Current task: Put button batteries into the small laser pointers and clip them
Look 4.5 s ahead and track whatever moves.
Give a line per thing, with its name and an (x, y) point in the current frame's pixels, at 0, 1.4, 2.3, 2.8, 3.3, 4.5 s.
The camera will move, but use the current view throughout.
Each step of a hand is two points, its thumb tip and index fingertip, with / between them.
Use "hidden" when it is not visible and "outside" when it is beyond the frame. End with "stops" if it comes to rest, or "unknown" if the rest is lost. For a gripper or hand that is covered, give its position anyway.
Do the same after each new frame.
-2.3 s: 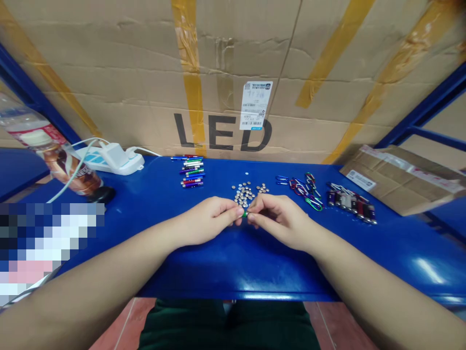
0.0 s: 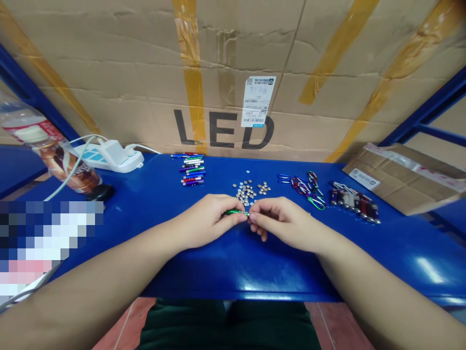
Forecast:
green laser pointer: (234, 212) (240, 210) (242, 210) (231, 210) (227, 210) (227, 206)
green carabiner clip: (316, 202) (316, 202) (316, 202) (311, 198) (309, 195) (245, 195)
left hand: (247, 216)/(246, 220) (248, 215)/(245, 215) (247, 214)/(245, 218) (244, 215)/(242, 218) (241, 215)/(239, 217) (243, 207)/(239, 210)
right hand: (245, 216)/(251, 227) (248, 212)/(257, 228) (251, 209)/(260, 227) (303, 195)/(302, 196) (310, 200)/(308, 196) (248, 203)/(253, 201)

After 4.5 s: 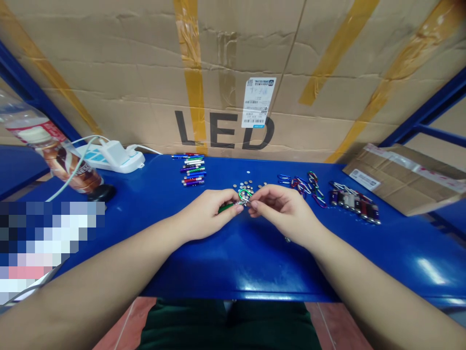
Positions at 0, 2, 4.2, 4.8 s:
green laser pointer: (227, 206) (329, 188) hidden hidden
green carabiner clip: (245, 195) (337, 171) hidden hidden
left hand: (244, 207)/(240, 211) (236, 216)/(242, 214) (197, 188)/(197, 182) (198, 189)/(198, 182)
right hand: (248, 203)/(253, 201) (330, 174)/(334, 179) (294, 193)/(302, 186) (325, 178)/(317, 173)

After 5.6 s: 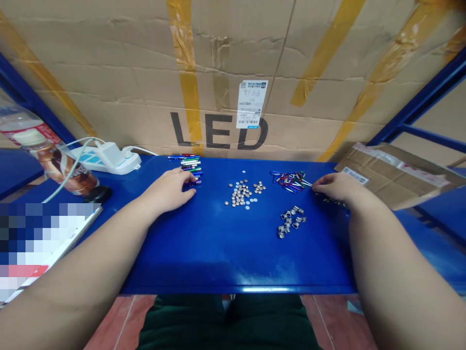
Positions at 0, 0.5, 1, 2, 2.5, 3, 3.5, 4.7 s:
purple laser pointer: (196, 183) (193, 187) (212, 196) (224, 195) (230, 203) (230, 202) (227, 199) (224, 201)
silver button battery: hidden hidden hidden (259, 200) (240, 203) (238, 204) hidden hidden
left hand: (194, 189)/(194, 182) (193, 188)/(194, 187) (216, 199)/(219, 194) (224, 200)/(227, 198) (236, 210)/(242, 200) (234, 209)/(240, 202) (231, 205)/(235, 201) (230, 206)/(234, 203)
right hand: (313, 189)/(315, 190) (296, 186)/(290, 184) (267, 194)/(261, 190) (262, 199)/(262, 201) (243, 204)/(244, 204) (242, 206)/(242, 210) (263, 197)/(259, 199) (254, 192)/(252, 193)

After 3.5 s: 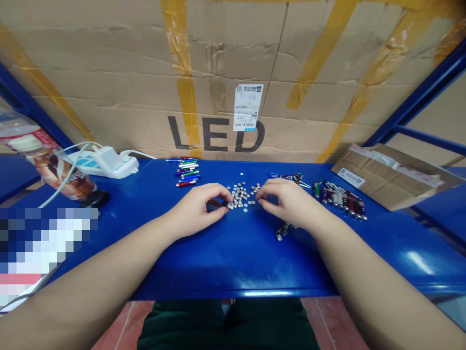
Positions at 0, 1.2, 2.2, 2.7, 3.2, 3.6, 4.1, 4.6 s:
silver button battery: hidden hidden hidden (255, 217) (254, 288) (255, 265) (232, 210) (232, 212)
left hand: (228, 208)/(232, 204) (227, 209)/(231, 206) (228, 210)/(231, 206) (226, 208)/(228, 205) (226, 210)/(229, 206) (227, 214)/(231, 209) (229, 219)/(233, 213) (229, 219)/(233, 212)
right hand: (261, 199)/(256, 202) (252, 195)/(249, 195) (250, 201)/(246, 202) (255, 222)/(254, 222) (261, 295)/(257, 296) (262, 270)/(253, 272) (237, 212)/(231, 214) (240, 218)/(232, 217)

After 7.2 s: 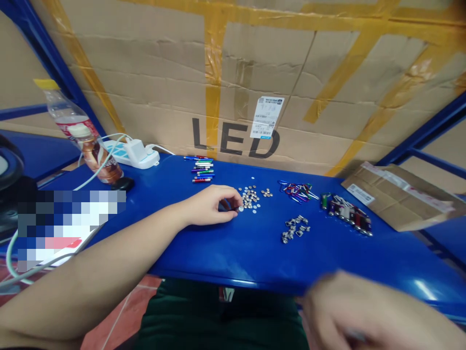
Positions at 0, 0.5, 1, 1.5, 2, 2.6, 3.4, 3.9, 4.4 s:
purple laser pointer: (231, 206) (230, 205) (230, 206) (235, 212) (235, 211) (233, 210) (234, 204) (240, 206) (242, 208)
silver pointer end cap: hidden hidden hidden hidden hidden hidden (279, 200) (251, 204) (251, 208)
silver button battery: hidden (270, 195) (275, 201) (248, 212) hidden hidden hidden hidden hidden
left hand: (235, 215)/(240, 211) (234, 214)/(239, 211) (235, 215)/(240, 211) (241, 220)/(244, 215) (241, 219)/(245, 214) (238, 217)/(245, 212) (243, 209)/(248, 205) (248, 214)/(247, 211) (248, 213)/(246, 216)

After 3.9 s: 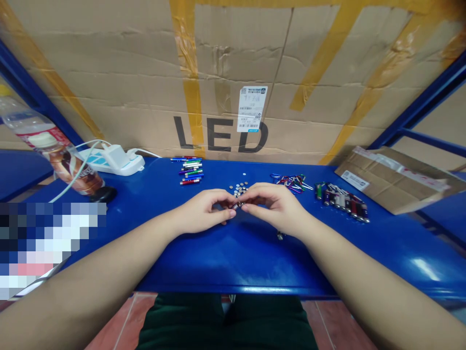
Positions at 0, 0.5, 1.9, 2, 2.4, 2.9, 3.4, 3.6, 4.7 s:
purple laser pointer: (229, 206) (232, 208) (233, 206) (237, 207) (240, 207) (238, 204) (239, 206) (234, 203) (239, 206)
right hand: (242, 207)/(240, 204) (242, 208)/(241, 207) (235, 200)/(245, 215) (234, 199)/(246, 215) (240, 202)/(251, 212) (243, 202)/(253, 217) (239, 202)/(255, 214) (240, 199)/(256, 212) (246, 209)/(245, 209)

